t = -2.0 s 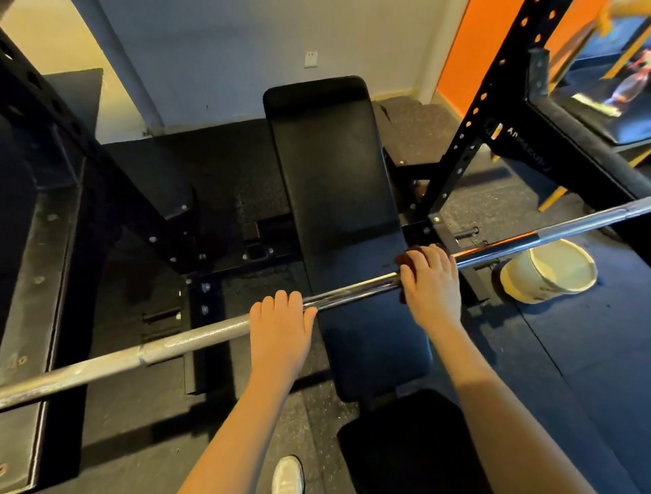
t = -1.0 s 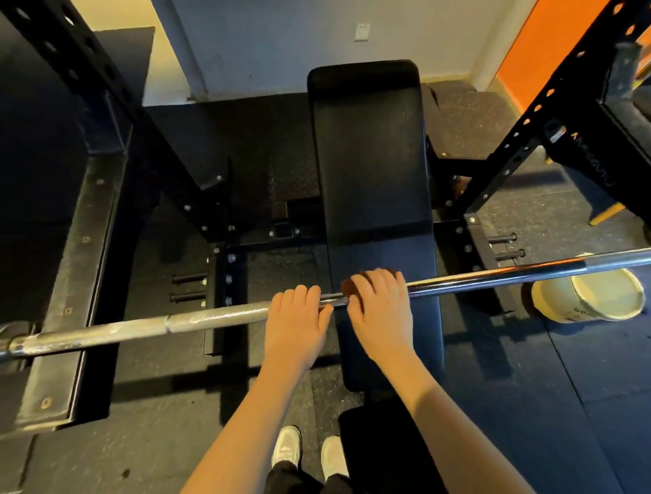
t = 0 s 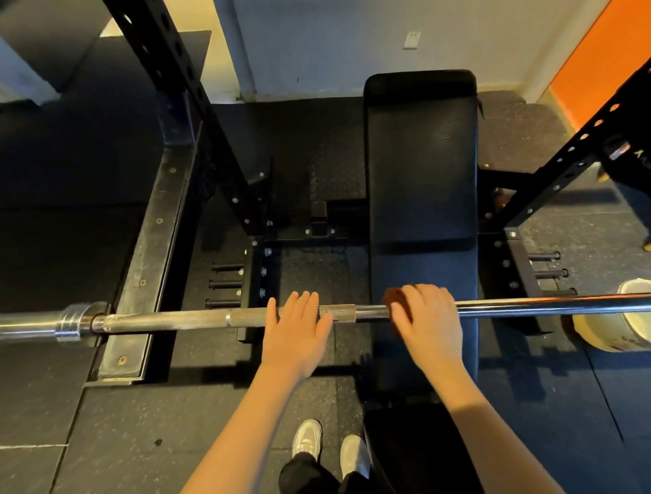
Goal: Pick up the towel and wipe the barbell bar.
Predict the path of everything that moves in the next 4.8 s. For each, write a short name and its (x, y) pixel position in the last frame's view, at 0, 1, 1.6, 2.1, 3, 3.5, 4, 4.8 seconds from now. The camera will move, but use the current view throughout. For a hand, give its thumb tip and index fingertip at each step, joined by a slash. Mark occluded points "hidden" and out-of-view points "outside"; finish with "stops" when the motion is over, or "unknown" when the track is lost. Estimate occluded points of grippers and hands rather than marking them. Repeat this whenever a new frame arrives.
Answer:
reddish-brown towel: (395, 298) (336, 323) (325, 325) (287, 331) (253, 342) (214, 342) (243, 337) (147, 348)
steel barbell: (361, 313) (307, 342) (281, 341) (259, 345) (211, 356) (198, 357) (197, 353) (176, 359)
left hand: (325, 311)/(317, 288) (249, 350)/(224, 314) (252, 350)/(223, 317) (243, 353)/(220, 324) (179, 356)/(156, 325) (145, 348)/(132, 324) (147, 340)/(135, 317) (125, 346)/(126, 320)
right hand: (395, 305)/(402, 295) (336, 336)/(345, 323) (327, 327)/(334, 328) (294, 327)/(303, 339) (247, 338)/(261, 343) (216, 339)/(226, 344) (248, 343)/(243, 343) (147, 345)/(160, 340)

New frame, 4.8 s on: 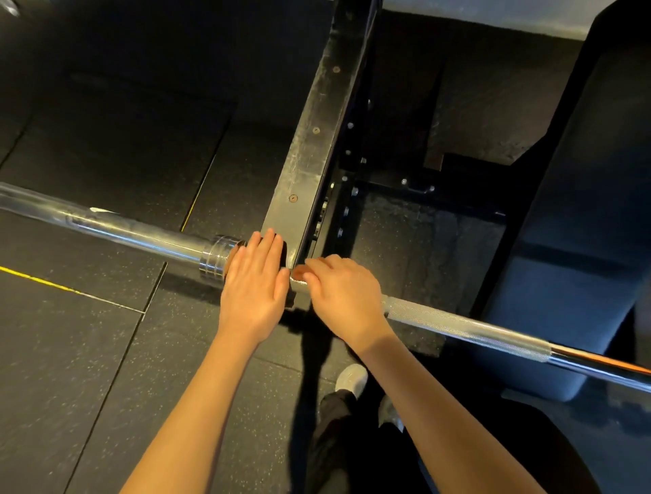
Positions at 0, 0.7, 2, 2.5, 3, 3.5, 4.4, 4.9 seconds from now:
reddish-brown towel: (300, 273) (360, 285) (424, 283) (470, 271) (459, 261) (473, 252) (407, 234) (365, 213)
steel barbell: (325, 292) (319, 288) (341, 279) (366, 269) (371, 259) (378, 252) (347, 236) (330, 224)
left hand: (284, 265)/(275, 234) (300, 252)/(289, 224) (302, 223)/(294, 195) (318, 211)/(313, 194) (320, 200)/(313, 189) (323, 193)/(316, 186) (327, 178)/(324, 174) (319, 171)/(319, 159)
right hand: (306, 271)/(308, 267) (367, 285)/(351, 284) (430, 284)/(416, 293) (479, 272)/(464, 275) (467, 265)/(458, 263) (482, 253)/(461, 256) (420, 234)/(406, 240) (373, 208)/(361, 226)

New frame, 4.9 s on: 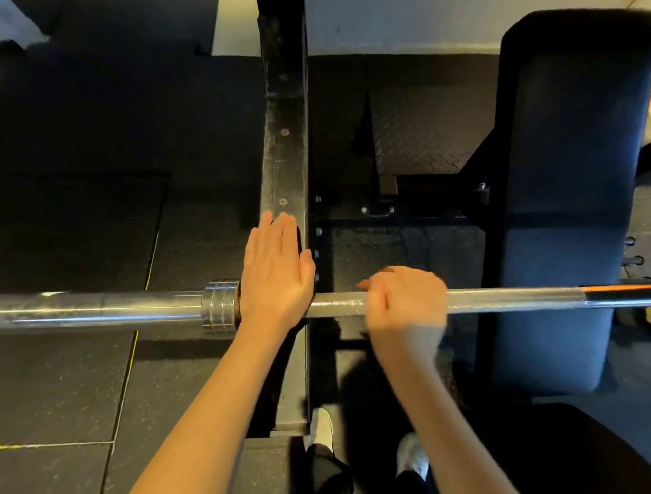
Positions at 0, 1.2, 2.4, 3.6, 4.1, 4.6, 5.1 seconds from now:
reddish-brown towel: (368, 283) (350, 257) (405, 230) (412, 238) (467, 238) (482, 231) (488, 234)
steel barbell: (331, 305) (331, 278) (338, 253) (356, 250) (378, 254) (383, 257) (386, 258)
left hand: (302, 249)/(295, 233) (320, 217)/(308, 208) (321, 199)/(309, 192) (322, 191)/(313, 201) (364, 216)/(347, 197) (363, 220)/(344, 200) (371, 223)/(348, 206)
right hand: (379, 278)/(366, 297) (360, 263)/(356, 262) (410, 236)/(398, 234) (421, 240)/(410, 239) (484, 230)/(470, 223) (491, 235)/(480, 226) (495, 232)/(474, 232)

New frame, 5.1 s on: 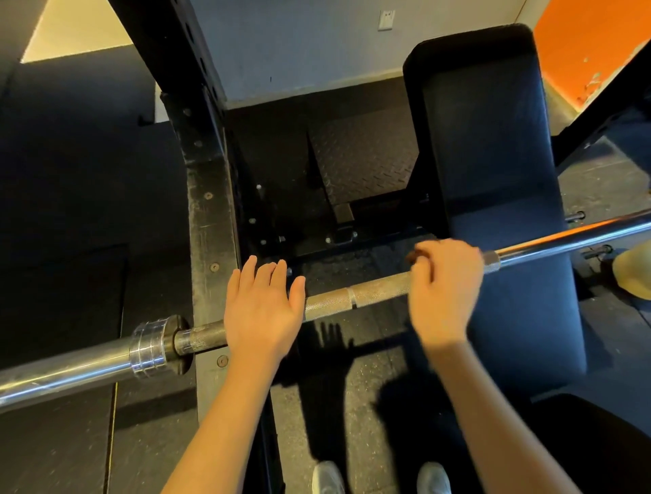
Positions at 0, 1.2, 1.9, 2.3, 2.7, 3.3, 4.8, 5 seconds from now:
reddish-brown towel: (419, 258) (436, 279) (368, 312) (397, 300) (394, 308) (302, 318) (282, 281) (218, 294)
steel barbell: (328, 304) (342, 313) (334, 336) (332, 344) (316, 350) (274, 343) (241, 309) (217, 314)
left hand: (298, 275)/(283, 257) (297, 291)/(287, 271) (293, 311)/(276, 288) (277, 313)/(255, 286) (252, 315)/(231, 285) (237, 307)/(226, 275) (159, 258)/(156, 256) (155, 251)/(158, 254)
right hand: (424, 256)/(407, 259) (444, 266)/(426, 275) (376, 307)/(372, 323) (393, 298)/(391, 325) (399, 307)/(388, 309) (307, 316)/(305, 323) (286, 286)/(281, 282) (230, 314)/(220, 298)

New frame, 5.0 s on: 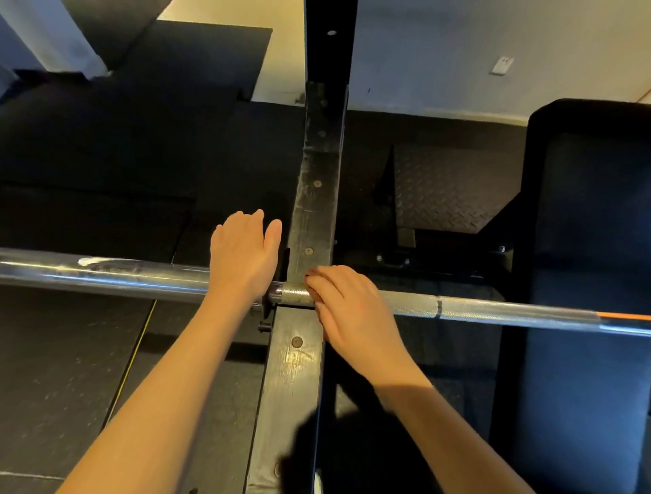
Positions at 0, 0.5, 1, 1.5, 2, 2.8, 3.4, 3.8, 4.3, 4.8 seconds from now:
reddish-brown towel: (312, 277) (285, 284) (280, 280) (294, 267) (290, 272) (318, 285) (317, 295) (334, 312) (318, 327) (312, 342)
steel barbell: (300, 295) (277, 290) (274, 287) (281, 276) (286, 276) (293, 300) (298, 311) (304, 324) (296, 340) (282, 356)
left hand: (272, 220)/(265, 222) (263, 206)/(267, 226) (259, 231)/(265, 266) (265, 211)/(268, 245) (265, 227)/(275, 261) (258, 250)/(264, 278) (266, 262)/(265, 292) (263, 272)/(261, 300) (258, 326)/(261, 300) (241, 369)/(248, 318)
right hand: (319, 300)/(311, 282) (296, 305)/(281, 283) (291, 299)/(279, 279) (320, 303)/(293, 274) (302, 298)/(287, 268) (321, 296)/(323, 284) (321, 315)/(319, 302) (335, 323)/(335, 320) (321, 341)/(316, 329) (314, 375)/(307, 344)

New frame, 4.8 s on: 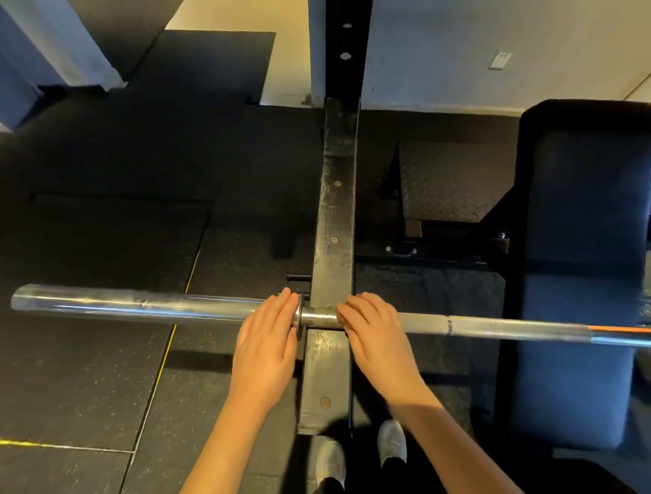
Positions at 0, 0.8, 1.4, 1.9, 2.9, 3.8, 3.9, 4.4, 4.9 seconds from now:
reddish-brown towel: (344, 310) (357, 346) (281, 323) (285, 322) (284, 317) (272, 303) (274, 310) (273, 295) (279, 268)
steel barbell: (323, 318) (330, 334) (264, 315) (267, 320) (267, 314) (268, 308) (268, 307) (263, 306) (271, 291)
left hand: (295, 326)/(295, 292) (267, 352)/(262, 300) (253, 325)/(252, 277) (237, 317)/(244, 304) (241, 314)/(247, 296) (256, 275)/(259, 285) (253, 278)/(256, 287) (248, 273)/(255, 284) (253, 254)/(253, 263)
right hand: (346, 334)/(339, 311) (353, 315)/(344, 303) (272, 288)/(272, 289) (275, 279)/(274, 285) (279, 274)/(276, 274) (272, 297)/(271, 275) (278, 286)/(269, 278) (266, 293)/(270, 285) (281, 256)/(277, 255)

